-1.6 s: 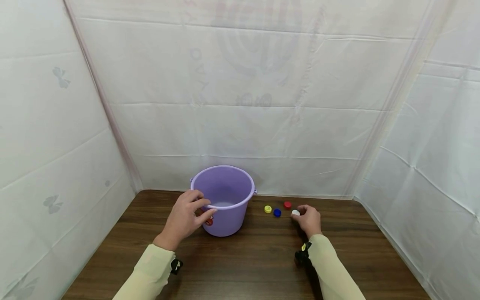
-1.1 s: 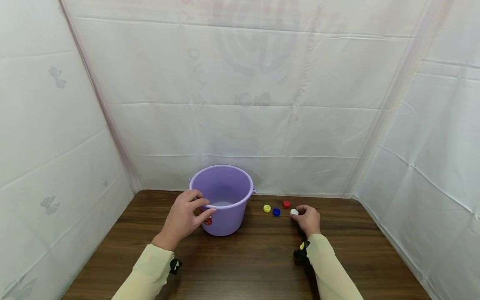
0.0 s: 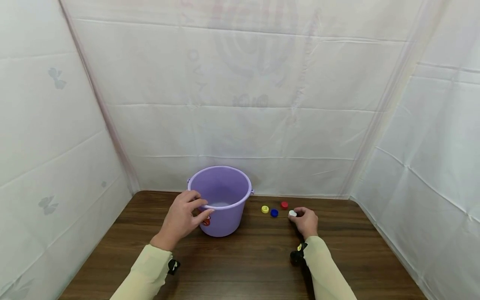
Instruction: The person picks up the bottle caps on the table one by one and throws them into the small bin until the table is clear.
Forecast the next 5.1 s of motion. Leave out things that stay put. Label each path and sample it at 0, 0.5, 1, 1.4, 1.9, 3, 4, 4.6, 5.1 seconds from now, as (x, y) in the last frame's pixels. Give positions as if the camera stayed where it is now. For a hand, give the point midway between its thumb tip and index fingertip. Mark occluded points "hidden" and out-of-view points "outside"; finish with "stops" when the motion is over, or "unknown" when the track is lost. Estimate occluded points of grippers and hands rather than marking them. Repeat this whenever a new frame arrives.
white bottle cap: (293, 213) (293, 214) (293, 216) (289, 215) (286, 211) (277, 206) (265, 195) (256, 188) (249, 182)
right hand: (287, 214) (287, 215) (286, 217) (283, 216) (280, 212) (270, 207) (258, 196) (249, 189) (242, 184)

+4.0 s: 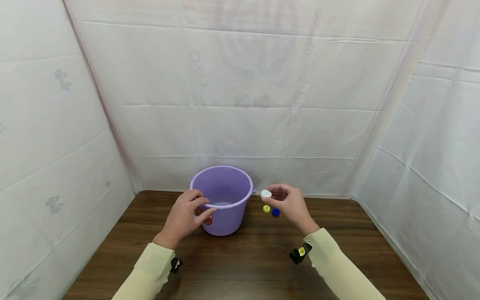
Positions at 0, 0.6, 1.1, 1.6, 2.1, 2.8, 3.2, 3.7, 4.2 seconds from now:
white bottle cap: (266, 194) (257, 187) (251, 182) (245, 180) (242, 180) (238, 180) hidden hidden hidden
right hand: (259, 196) (250, 189) (244, 184) (238, 181) (235, 181) (231, 181) (233, 177) (239, 178) (251, 180)

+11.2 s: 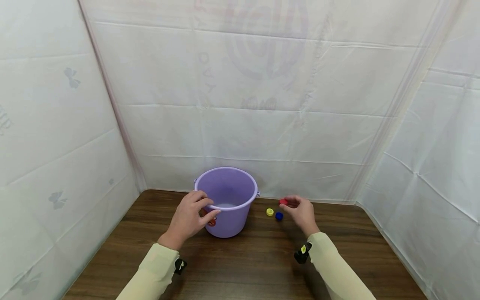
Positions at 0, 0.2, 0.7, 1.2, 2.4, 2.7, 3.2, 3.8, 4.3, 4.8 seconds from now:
red bottle cap: hidden (281, 201) (279, 198) (276, 195) (258, 186) (251, 184) (243, 182) (242, 181) hidden hidden

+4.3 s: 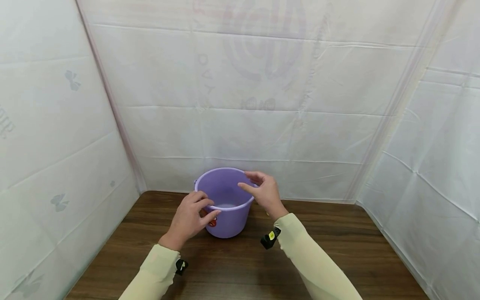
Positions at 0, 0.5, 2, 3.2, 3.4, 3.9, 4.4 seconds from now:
right hand: (235, 180) (239, 181) (262, 199) (273, 213) stops

